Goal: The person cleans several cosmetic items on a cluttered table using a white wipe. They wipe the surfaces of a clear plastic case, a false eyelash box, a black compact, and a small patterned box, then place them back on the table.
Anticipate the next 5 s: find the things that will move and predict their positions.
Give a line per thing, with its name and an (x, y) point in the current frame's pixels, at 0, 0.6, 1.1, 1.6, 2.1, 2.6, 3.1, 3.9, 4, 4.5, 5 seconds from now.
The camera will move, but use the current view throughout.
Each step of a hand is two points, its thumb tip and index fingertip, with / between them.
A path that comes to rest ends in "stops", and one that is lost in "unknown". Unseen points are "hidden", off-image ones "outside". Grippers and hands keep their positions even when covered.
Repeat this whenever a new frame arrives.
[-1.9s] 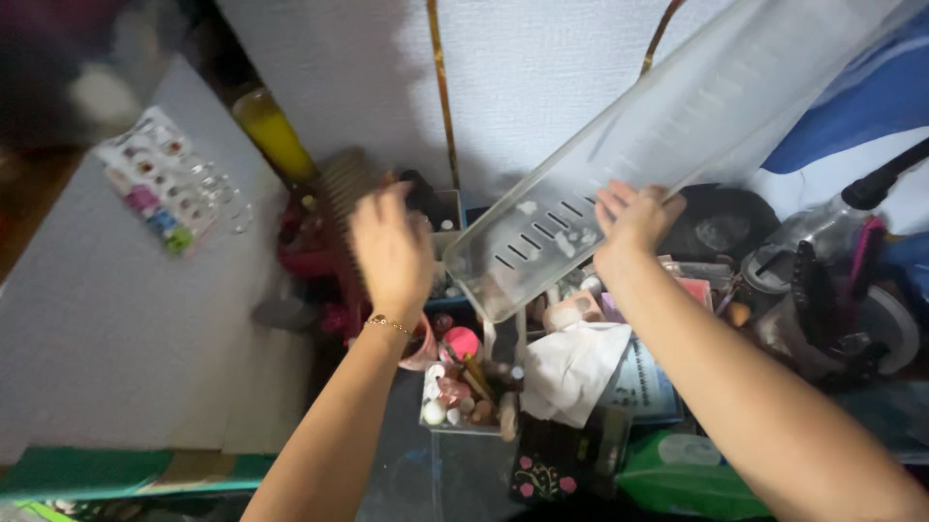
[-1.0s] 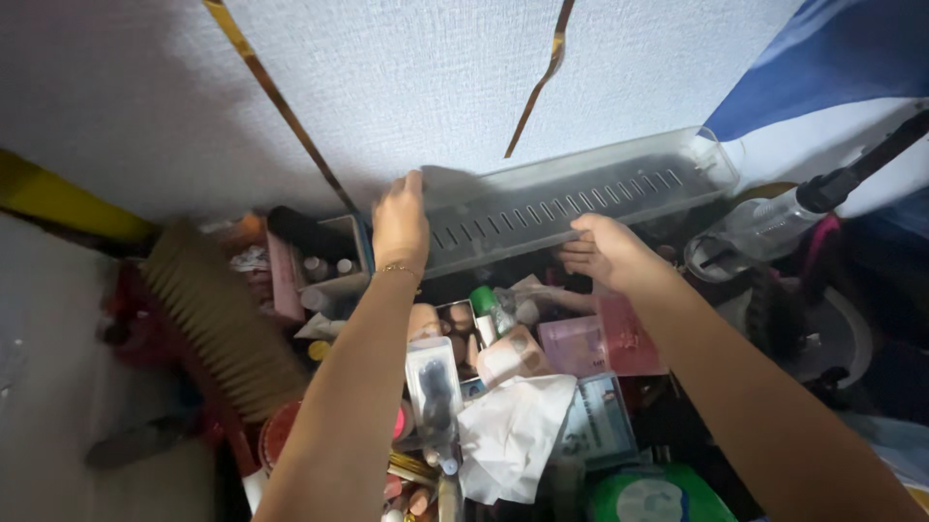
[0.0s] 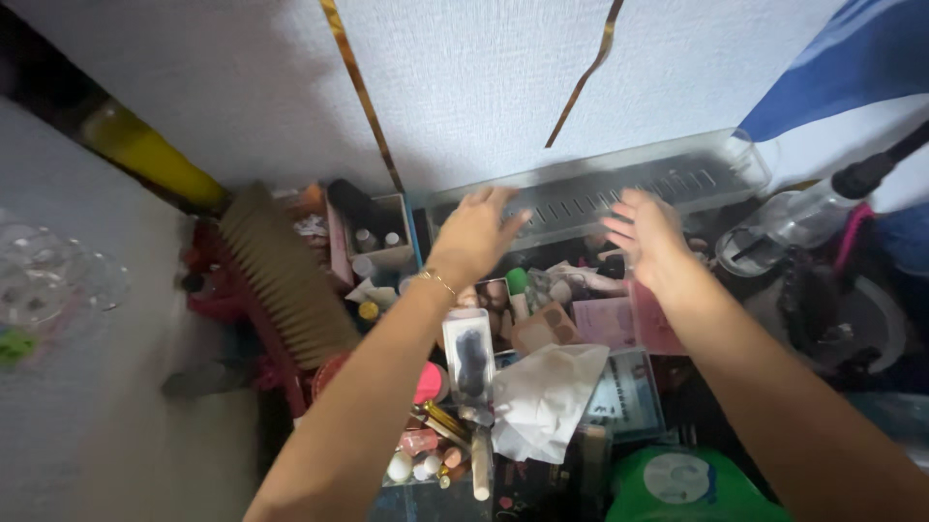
white wipe: (544, 397) (544, 397) (552, 410) (550, 366) (493, 323) (475, 330) (655, 240) (453, 252) (438, 264) (434, 260) (454, 231)
black floral compact: (530, 486) (530, 486) (530, 486) (530, 486) (551, 478) (571, 398) (609, 260) (527, 318) (510, 342) (510, 333) (510, 333)
clear multicolor eyeshadow palette: hidden hidden hidden hidden hidden (557, 495) (557, 495) (557, 495) (557, 495) (536, 452) (569, 295)
left hand: (529, 213)/(515, 188) (580, 212)/(550, 156) (544, 434)/(549, 357) (511, 344)/(503, 319) (468, 311)/(466, 297) (459, 272)/(460, 273) (658, 279)/(637, 234) (464, 269)/(434, 266) (450, 285)/(419, 272) (433, 293)/(416, 268) (437, 267)/(433, 210)
right hand: (629, 195)/(626, 194) (657, 199)/(576, 198) (563, 428)/(570, 419) (551, 506)/(556, 441) (561, 470)/(568, 426) (598, 369)/(602, 345) (665, 238)/(629, 218) (559, 390)/(562, 354) (549, 470)/(539, 409) (556, 413)/(530, 388) (589, 282)/(576, 245)

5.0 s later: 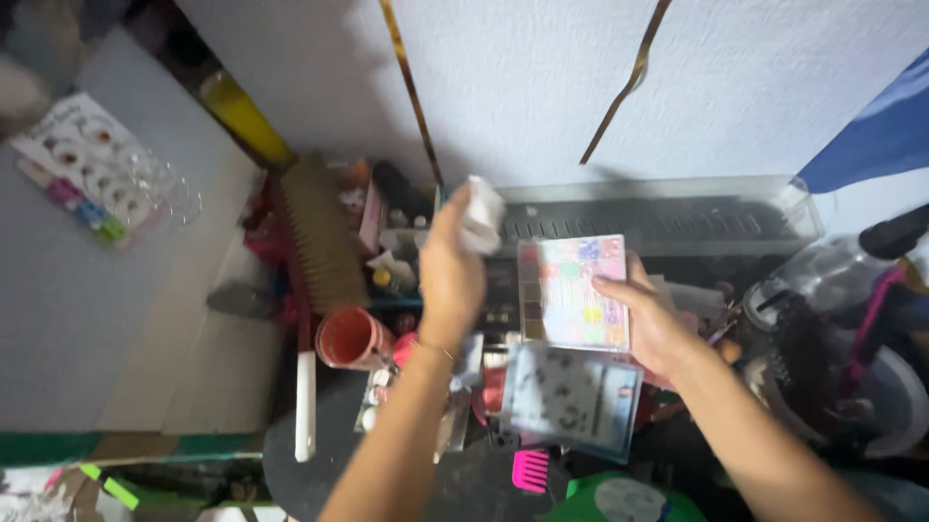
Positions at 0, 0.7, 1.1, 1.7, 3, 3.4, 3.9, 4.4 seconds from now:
white wipe: (482, 215) (641, 235) (504, 267) hidden (523, 239) stops
clear multicolor eyeshadow palette: (573, 293) (574, 259) (601, 275) (601, 280) (649, 258) (654, 268) (677, 301) (650, 343)
clear plastic film: hidden hidden hidden hidden (541, 272) (513, 263) (432, 237) (205, 284)
left hand: (461, 243)/(467, 191) (639, 274)/(637, 202) (509, 248)/(510, 243) (559, 224)/(556, 216) (495, 242)/(493, 240) (457, 223)/(462, 225) (385, 193)/(388, 193) (198, 280)/(184, 268)
right hand: (596, 286)/(594, 253) (650, 249)/(609, 242) (672, 252)/(629, 245) (629, 276)/(631, 249) (708, 253)/(668, 235) (693, 249)/(648, 251) (621, 270)/(572, 283) (587, 300)/(540, 321)

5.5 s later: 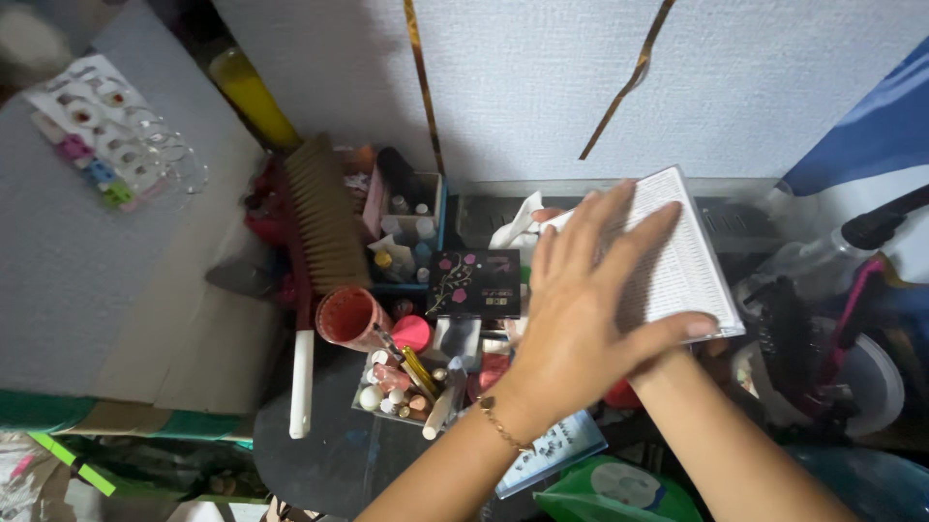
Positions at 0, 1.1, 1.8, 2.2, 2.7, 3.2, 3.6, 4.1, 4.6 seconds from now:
clear multicolor eyeshadow palette: (653, 261) (651, 280) (598, 241) (655, 181) (758, 170) (761, 162) (770, 165) stops
left hand: (712, 339)/(665, 209) (669, 287)/(630, 193) (577, 209)/(580, 194) (602, 179)/(598, 171) (728, 164)/(728, 147) (715, 178)/(714, 137) (709, 201)/(716, 161) (699, 207)/(700, 165) (697, 208)/(703, 170)
right hand: (652, 234)/(596, 214) (639, 232)/(601, 221) (653, 225)/(650, 211) (701, 196)/(717, 181) (758, 185)/(753, 175) (762, 183)/(759, 173) (758, 183)/(777, 170) (749, 194)/(774, 180) (744, 201)/(772, 194)

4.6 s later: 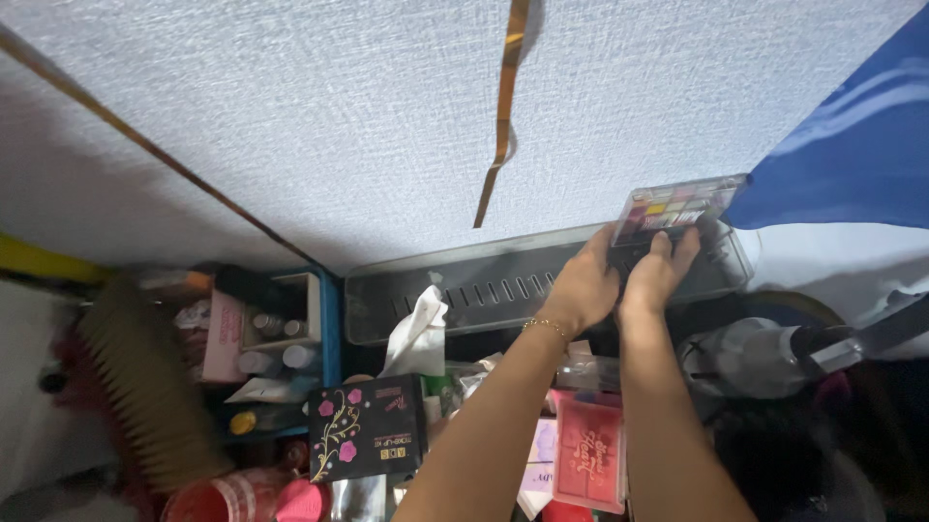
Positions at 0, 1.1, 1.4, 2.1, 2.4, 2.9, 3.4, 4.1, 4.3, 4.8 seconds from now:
white wipe: (418, 334) (418, 334) (418, 334) (418, 334) (425, 324) (488, 423) (389, 363) (371, 355) (444, 371) (409, 338)
clear multicolor eyeshadow palette: (678, 213) (654, 232) stops
blue false eyelash box: outside outside outside (503, 390) (504, 377) (454, 361) (423, 402) (444, 393) (436, 394) (468, 377)
left hand: (609, 269)/(609, 222) (438, 451)/(437, 427) outside/(448, 478) (406, 344)/(379, 299) (413, 324)/(405, 314) (505, 448)/(496, 395) (458, 411)/(404, 344) (437, 389)/(381, 320) (481, 437)/(436, 362) (417, 398)/(394, 347)
right hand: (662, 238)/(689, 223) (503, 459)/(491, 419) outside/(513, 503) (578, 354)/(553, 326) (582, 335)/(545, 316) (540, 334)/(502, 323) (506, 355)/(473, 339) (519, 346)/(484, 323) (526, 345)/(490, 323) (542, 321)/(500, 328)

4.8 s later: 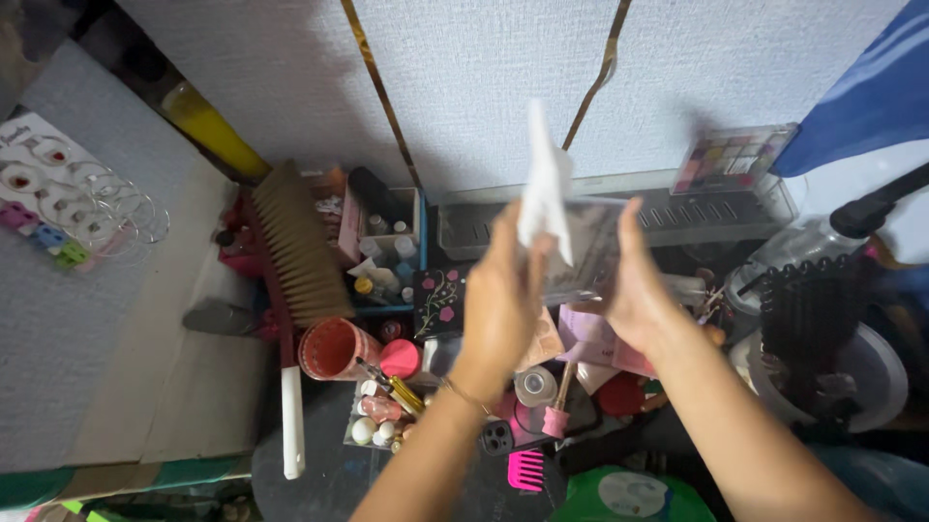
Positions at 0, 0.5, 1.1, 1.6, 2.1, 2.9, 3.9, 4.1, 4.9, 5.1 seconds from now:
white wipe: (546, 191) (672, 266) (635, 224) (631, 213) (595, 188) (462, 321) (531, 374) stops
blue false eyelash box: (575, 249) (585, 245) (591, 271) (593, 278) (597, 282) (602, 268) (638, 290) (640, 284) (632, 287) (631, 292)
left hand: (540, 251)/(521, 215) (650, 307)/(635, 234) (629, 273)/(599, 199) (624, 251)/(595, 181) (588, 222)/(563, 165) (552, 276)/(553, 287) (589, 287)/(586, 256) (552, 262)/(553, 250) (515, 266)/(508, 236) (575, 276)/(575, 252)
right hand: (637, 215)/(592, 231) (650, 208)/(568, 208) (656, 209)/(586, 193) (659, 206)/(594, 181) (654, 204)/(585, 184) (663, 203)/(587, 197) (678, 251)/(620, 247) (701, 245)/(634, 243) (704, 251)/(638, 251) (700, 254)/(630, 258)

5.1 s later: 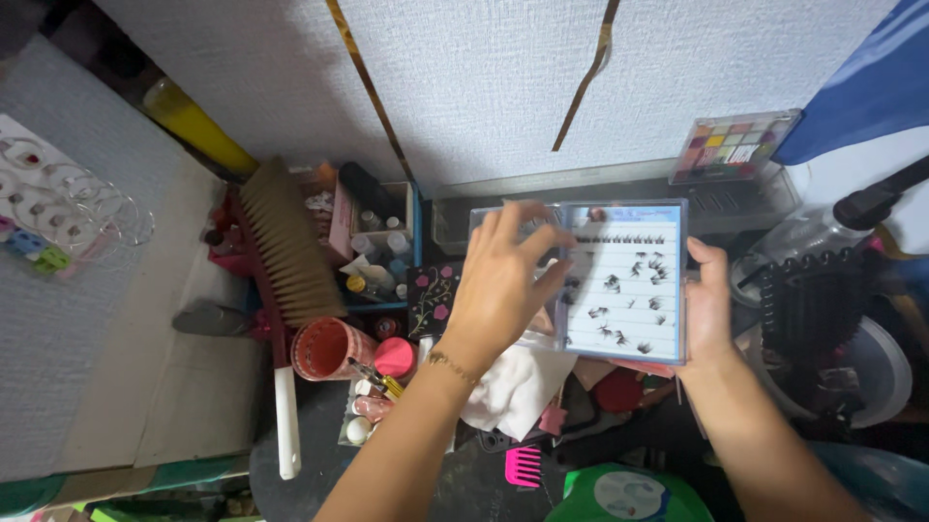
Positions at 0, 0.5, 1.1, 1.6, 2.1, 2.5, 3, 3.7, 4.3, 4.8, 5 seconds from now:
blue false eyelash box: (624, 281) (614, 284) (609, 289) (608, 292) (606, 294) (602, 290) (596, 293) (591, 292) (589, 296) stops
left hand: (565, 267)/(565, 242) (577, 267)/(579, 250) (571, 258)/(562, 249) (556, 267)/(556, 259) (554, 273)/(549, 252) (555, 265)/(540, 221) (542, 267)/(536, 231) (592, 283)/(596, 265) stops
right hand: (696, 238)/(623, 244) (682, 242)/(609, 258) (676, 236)/(605, 248) (669, 240)/(601, 252) (668, 240)/(599, 252) (665, 237)/(595, 245) (656, 238)/(592, 241) (652, 238)/(593, 244) (646, 240)/(587, 249) stops

